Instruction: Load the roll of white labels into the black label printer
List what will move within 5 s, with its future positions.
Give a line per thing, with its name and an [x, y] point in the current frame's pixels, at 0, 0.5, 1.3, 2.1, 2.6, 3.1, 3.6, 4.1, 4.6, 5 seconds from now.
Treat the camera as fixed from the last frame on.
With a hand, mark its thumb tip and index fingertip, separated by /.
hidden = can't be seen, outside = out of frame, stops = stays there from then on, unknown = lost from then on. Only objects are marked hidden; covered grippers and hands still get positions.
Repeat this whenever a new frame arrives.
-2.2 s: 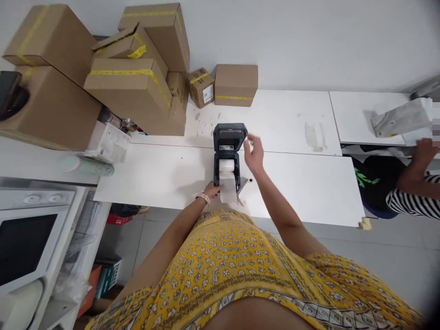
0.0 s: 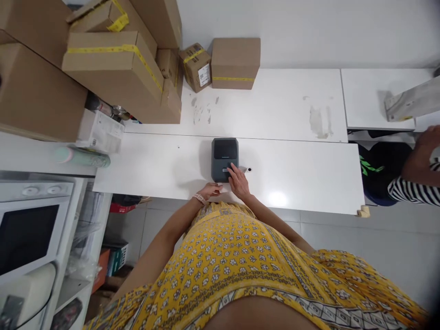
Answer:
black label printer: [225, 159] [225, 160] [224, 161] [224, 160] [224, 158] [224, 146] [225, 154] [225, 148] [224, 153] [223, 153]
large white label roll: [224, 155] [224, 155] [224, 155] [224, 155] [224, 155] [224, 155] [224, 155] [223, 154] [252, 147] [244, 148]
left hand: [226, 186]/[219, 189] [222, 190]/[218, 193] [211, 167]/[214, 168] [217, 163]/[218, 168] [216, 157]/[221, 164] [211, 144]/[209, 143] [216, 161]/[213, 162] [215, 161]/[214, 161] [217, 160]/[215, 161] [213, 161]/[211, 161]
right hand: [230, 178]/[226, 168] [226, 178]/[223, 170] [225, 176]/[223, 170] [226, 170]/[239, 155] [225, 164]/[234, 154] [240, 117]/[247, 107] [238, 143]/[240, 136] [224, 161]/[218, 148] [251, 154]/[252, 138] [242, 154]/[246, 142]

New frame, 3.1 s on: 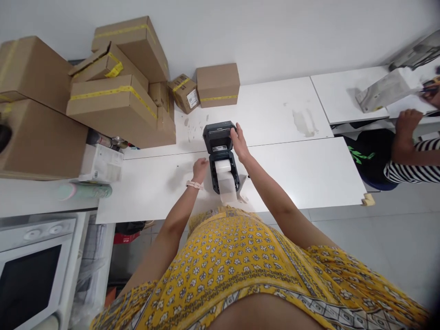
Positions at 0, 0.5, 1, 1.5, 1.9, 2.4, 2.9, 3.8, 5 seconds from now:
large white label roll: [223, 167] [223, 167] [222, 166] [248, 156] [241, 158] stops
small white label roll: [247, 177] [247, 177] [247, 177] [247, 177] [247, 177] [249, 175] [224, 167] [222, 174] [223, 176]
left hand: [209, 160]/[207, 159] [217, 174]/[214, 176] [216, 174]/[214, 174] [217, 173]/[215, 174] [214, 174]/[212, 175] [214, 174]/[212, 175] [213, 175]/[211, 175] [221, 179]/[215, 178] [216, 180]/[223, 178]
right hand: [232, 131]/[237, 122] [235, 154]/[235, 147] [224, 173]/[216, 162] [249, 163]/[246, 148] [240, 163]/[242, 152] [248, 179]/[246, 173] [223, 171]/[222, 164] [223, 176]/[219, 171] [229, 174]/[219, 173]

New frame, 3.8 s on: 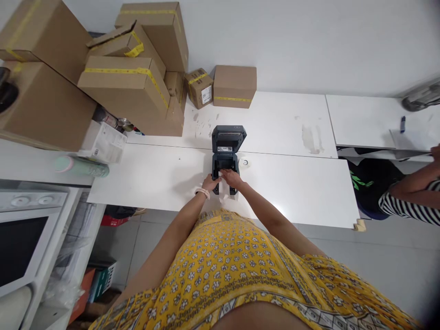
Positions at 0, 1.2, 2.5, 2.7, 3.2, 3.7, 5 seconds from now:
left hand: [220, 178]/[214, 177] [216, 179]/[223, 178] [217, 188]/[226, 183] [216, 192]/[227, 184] [230, 198]/[232, 187] [227, 202]/[230, 190] unknown

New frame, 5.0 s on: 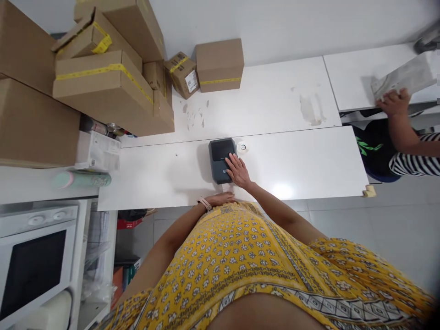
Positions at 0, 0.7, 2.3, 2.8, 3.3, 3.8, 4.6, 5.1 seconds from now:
black label printer: [223, 160] [224, 160] [224, 161] [223, 152] [223, 150] [223, 155] stops
large white label roll: [242, 148] [242, 148] [242, 148] [242, 148] [242, 148] [242, 148] [243, 149] [245, 140]
small white label roll: hidden hidden hidden [224, 164] [224, 163] [248, 165] [251, 164] [252, 164]
right hand: [228, 171]/[225, 160] [229, 168]/[240, 155] [236, 160]/[239, 152] [234, 129]/[241, 116] [225, 168]/[219, 164] [245, 170]/[240, 167] [245, 157]/[248, 142] [241, 148]/[240, 136]

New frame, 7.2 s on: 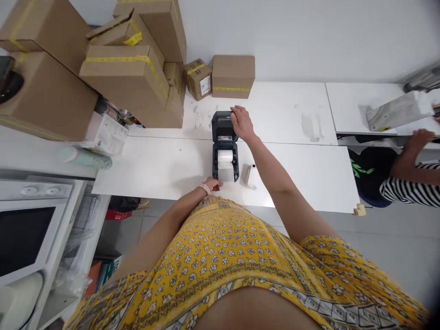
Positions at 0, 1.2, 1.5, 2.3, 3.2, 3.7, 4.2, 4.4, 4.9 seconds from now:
black label printer: [225, 150] [226, 160] [226, 160] [226, 160] [225, 160] [225, 160] [225, 160] [226, 158] [225, 148]
left hand: [225, 184]/[221, 183] [226, 172]/[222, 163] [226, 172]/[220, 163] [230, 189]/[224, 190] [228, 192]/[221, 193] [227, 195]/[221, 193] [215, 165]/[219, 166] [215, 157]/[219, 160] [217, 161]/[215, 160]
right hand: [233, 111]/[230, 106] [228, 175]/[239, 160] [229, 174]/[240, 162] [224, 168]/[241, 153] unknown

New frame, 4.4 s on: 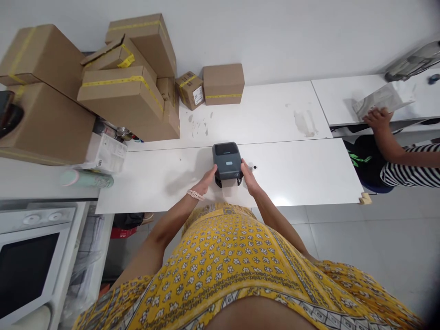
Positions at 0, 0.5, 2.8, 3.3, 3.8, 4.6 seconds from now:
black label printer: [228, 163] [226, 154] [225, 160] [224, 159] [226, 158] [227, 156]
small white label roll: [253, 168] [253, 168] [254, 168] [238, 166] [227, 168] [225, 166]
right hand: [243, 164]/[242, 157] [238, 117]/[239, 112] [253, 172]/[250, 167] [236, 167]/[230, 164] [222, 168]/[221, 168] [227, 184]/[222, 177]

